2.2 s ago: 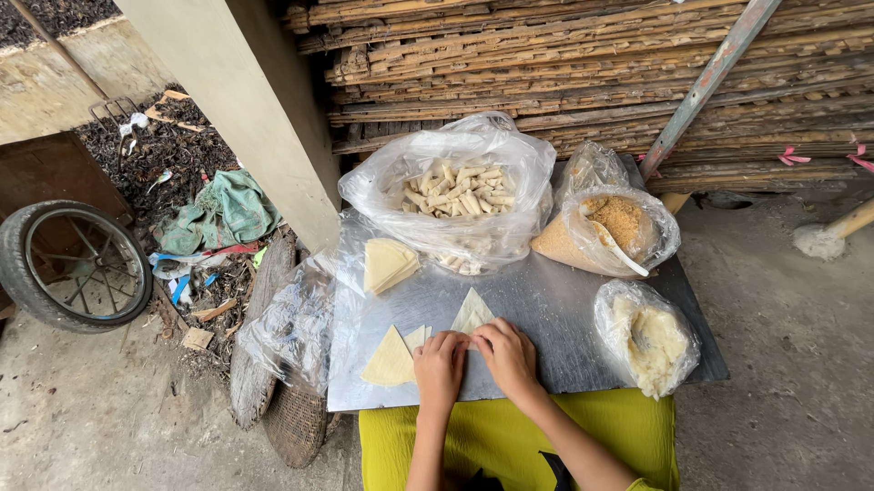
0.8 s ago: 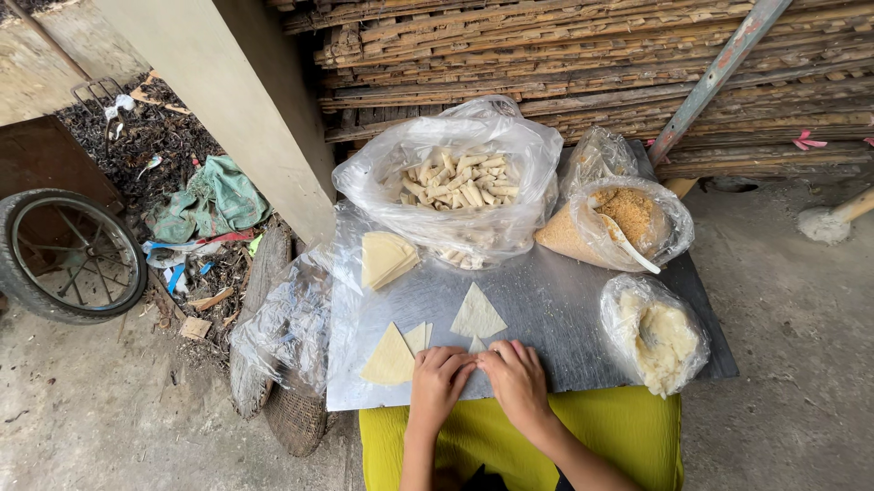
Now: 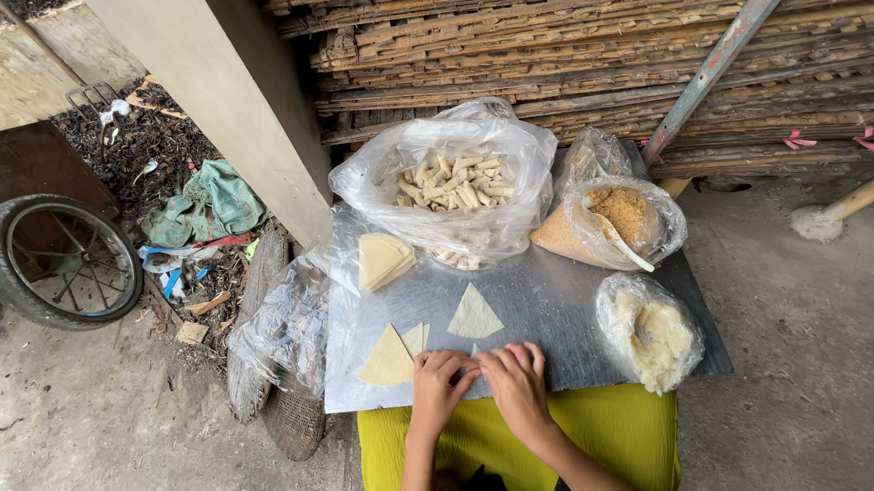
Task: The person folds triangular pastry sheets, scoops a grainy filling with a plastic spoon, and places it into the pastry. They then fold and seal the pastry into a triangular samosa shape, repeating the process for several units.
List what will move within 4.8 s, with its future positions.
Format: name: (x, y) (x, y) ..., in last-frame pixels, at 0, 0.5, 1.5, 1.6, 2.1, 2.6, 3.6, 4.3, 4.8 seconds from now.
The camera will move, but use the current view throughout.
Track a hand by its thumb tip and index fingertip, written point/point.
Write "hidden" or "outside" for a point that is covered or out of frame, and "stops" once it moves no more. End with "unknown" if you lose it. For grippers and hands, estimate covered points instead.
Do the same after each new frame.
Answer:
white plastic spoon: (624, 247) (624, 247) (624, 247) (624, 247) (624, 247) (622, 241) (633, 255) (485, 365) (636, 237)
triangular pastry sheet: (474, 315) (474, 315) (474, 315) (474, 315) (474, 315) (474, 315) (480, 338) (477, 356) (480, 361)
left hand: (477, 370)/(471, 364) (470, 362)/(467, 355) (463, 355)/(457, 338) (461, 354)/(456, 338) (466, 334)/(464, 325) (454, 342)/(446, 324) (478, 356)/(475, 352) (471, 387)/(465, 375) (467, 389)/(466, 379)
right hand: (485, 369)/(482, 354) (481, 365)/(479, 352) (480, 343)/(476, 326) (489, 310)/(489, 292) (561, 252)/(579, 221) (636, 262)/(641, 241) (674, 274)/(662, 261) (525, 380)/(509, 369) (665, 255)/(659, 242)

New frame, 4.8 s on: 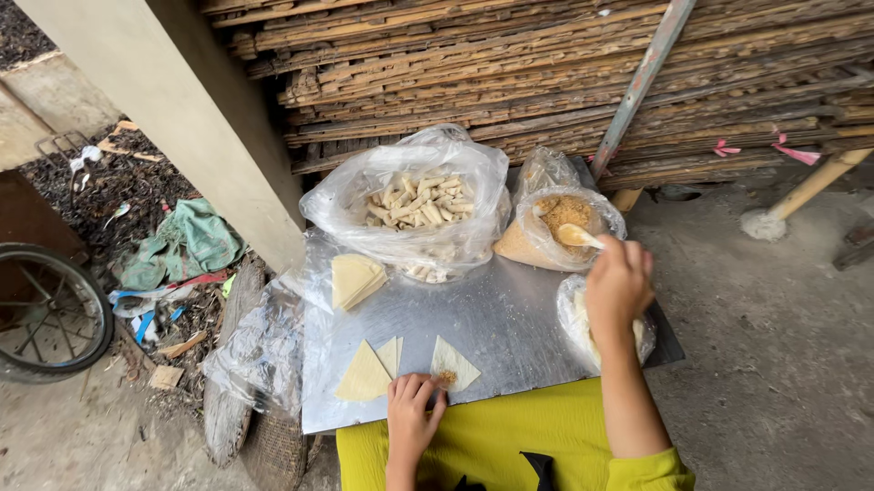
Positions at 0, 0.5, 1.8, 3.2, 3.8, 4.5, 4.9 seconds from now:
white plastic spoon: (583, 239) (592, 250) (476, 361) (588, 238) (578, 247) stops
right hand: (607, 252)/(601, 241) (617, 271)/(610, 257) (507, 371)/(494, 359) (612, 256)/(610, 245) (480, 379)/(481, 358) (474, 377)/(473, 371) (461, 379)/(460, 368)

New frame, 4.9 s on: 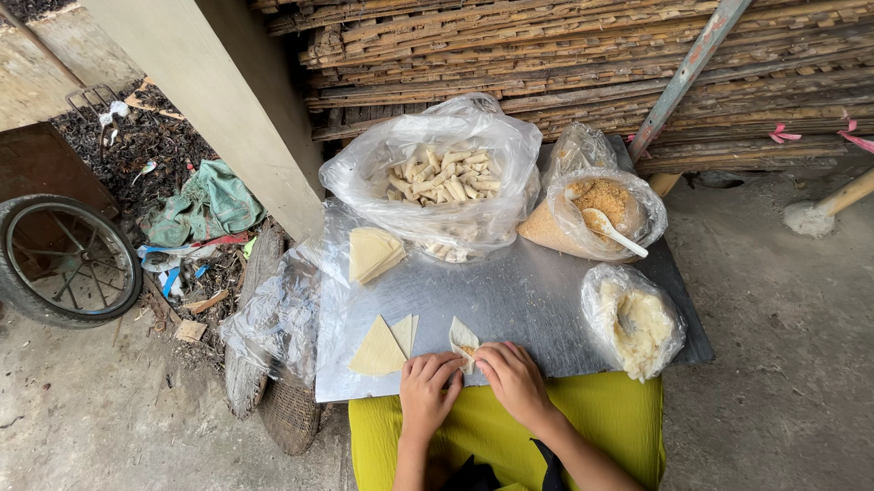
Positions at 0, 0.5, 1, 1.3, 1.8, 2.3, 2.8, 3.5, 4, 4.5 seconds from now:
left hand: (459, 372)/(461, 361) (458, 371)/(456, 363) (449, 367)/(447, 361) (447, 366)/(445, 356) (455, 369)/(449, 362) (448, 367)/(445, 359) (448, 364)/(444, 355) (448, 359)/(447, 350) stops
right hand: (479, 362)/(479, 351) (469, 381)/(467, 356) (466, 365)/(462, 357) (458, 357)/(456, 350) (456, 354)/(458, 348) (457, 361)/(457, 356) (458, 361)/(452, 351) (456, 357)/(457, 351) (461, 356)/(458, 345) (459, 357)/(456, 336)

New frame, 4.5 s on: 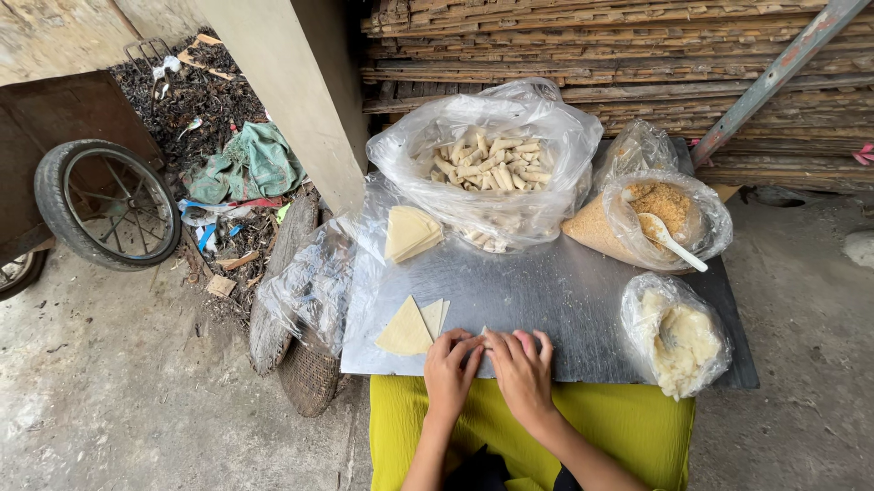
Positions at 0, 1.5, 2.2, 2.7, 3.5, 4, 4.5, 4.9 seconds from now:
triangular pastry sheet: hidden hidden hidden hidden (510, 291) (539, 279) (512, 277) (515, 284)
left hand: (478, 347)/(476, 337) (421, 358)/(416, 347) (422, 344)/(416, 337) (415, 340)/(411, 339) (426, 339)/(419, 316) (482, 342)/(484, 333) (480, 324)/(470, 300) (443, 327)/(438, 315)
right hand: (489, 351)/(489, 330) (534, 206)/(546, 166) (465, 341)/(455, 327) (431, 348)/(423, 333) (515, 289)/(511, 287) (554, 274)/(553, 269) (515, 299)/(517, 296) (513, 313)/(511, 294)

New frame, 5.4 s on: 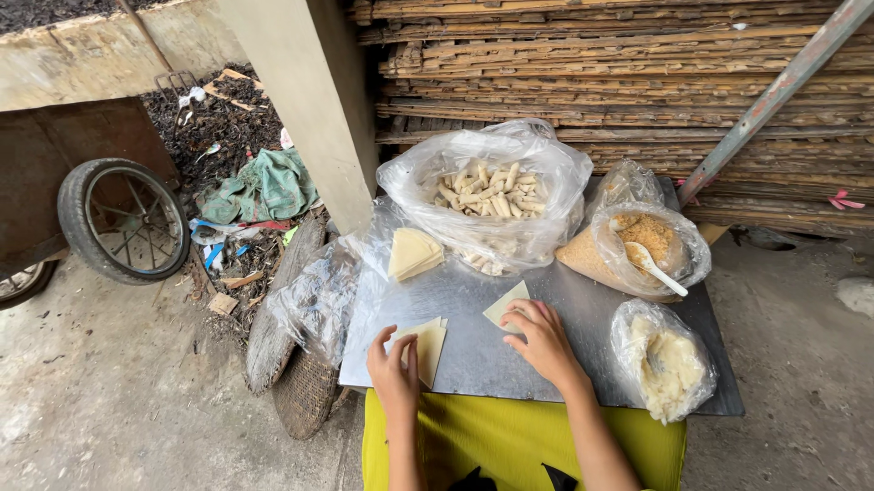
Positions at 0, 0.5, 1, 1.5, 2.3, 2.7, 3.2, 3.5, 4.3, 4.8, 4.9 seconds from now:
triangular pastry sheet: hidden (445, 350) (503, 344) (473, 357) (500, 327) (521, 315) (514, 332) (518, 331) (511, 327) (508, 334) (519, 329)
triangular pastry sheet: hidden hidden hidden hidden (444, 355) (420, 365) hidden hidden hidden (474, 346) (469, 354)
left hand: (413, 344)/(411, 336) (441, 354)/(438, 345) (458, 359)/(455, 344) (466, 354)/(471, 353) (416, 346)/(422, 345) (404, 346)/(406, 334) (471, 336)/(474, 324) (492, 319)/(493, 315) (485, 342)/(484, 335) (471, 346)/(480, 329) (460, 355)/(473, 336)
right hand: (506, 338)/(504, 323) (457, 354)/(460, 347) (506, 331)/(504, 333) (477, 351)/(475, 355) (525, 323)/(520, 325) (530, 314)/(527, 313) (528, 355)/(526, 328) (521, 349)/(526, 345) (519, 335)/(520, 330) (503, 361)/(504, 347) (506, 369)/(504, 339)

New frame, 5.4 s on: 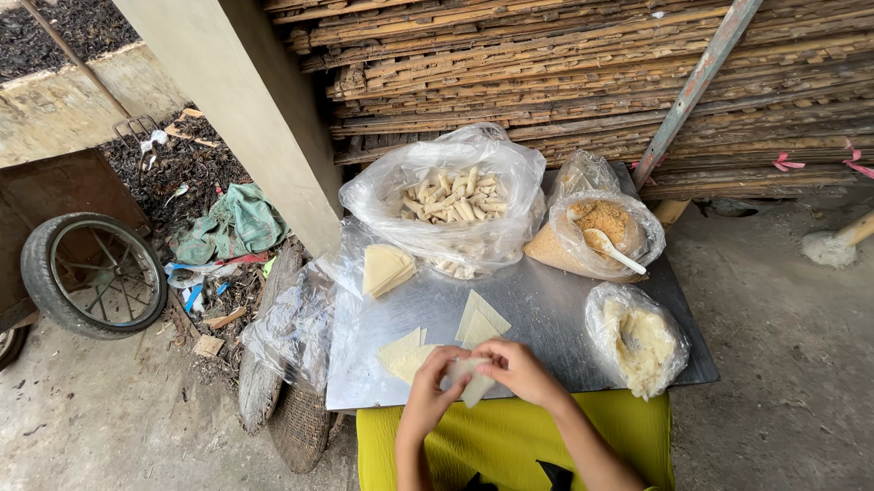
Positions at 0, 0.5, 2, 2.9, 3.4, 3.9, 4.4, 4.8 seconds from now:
triangular pastry sheet: (472, 379) (482, 351) (489, 362) stops
left hand: (467, 378)/(467, 351) (461, 372)/(466, 367) (443, 368)/(453, 355) (444, 365)/(452, 356) (451, 369)/(458, 358) (477, 381)/(470, 363) (478, 382)/(483, 376) (476, 383)/(464, 368)
right hand: (477, 367)/(474, 355) (494, 374)/(493, 369) (645, 341)/(639, 336) (647, 343)/(635, 332) (655, 351)/(627, 331) (519, 355)/(492, 343) (533, 359)/(511, 342) (523, 356)/(495, 337)

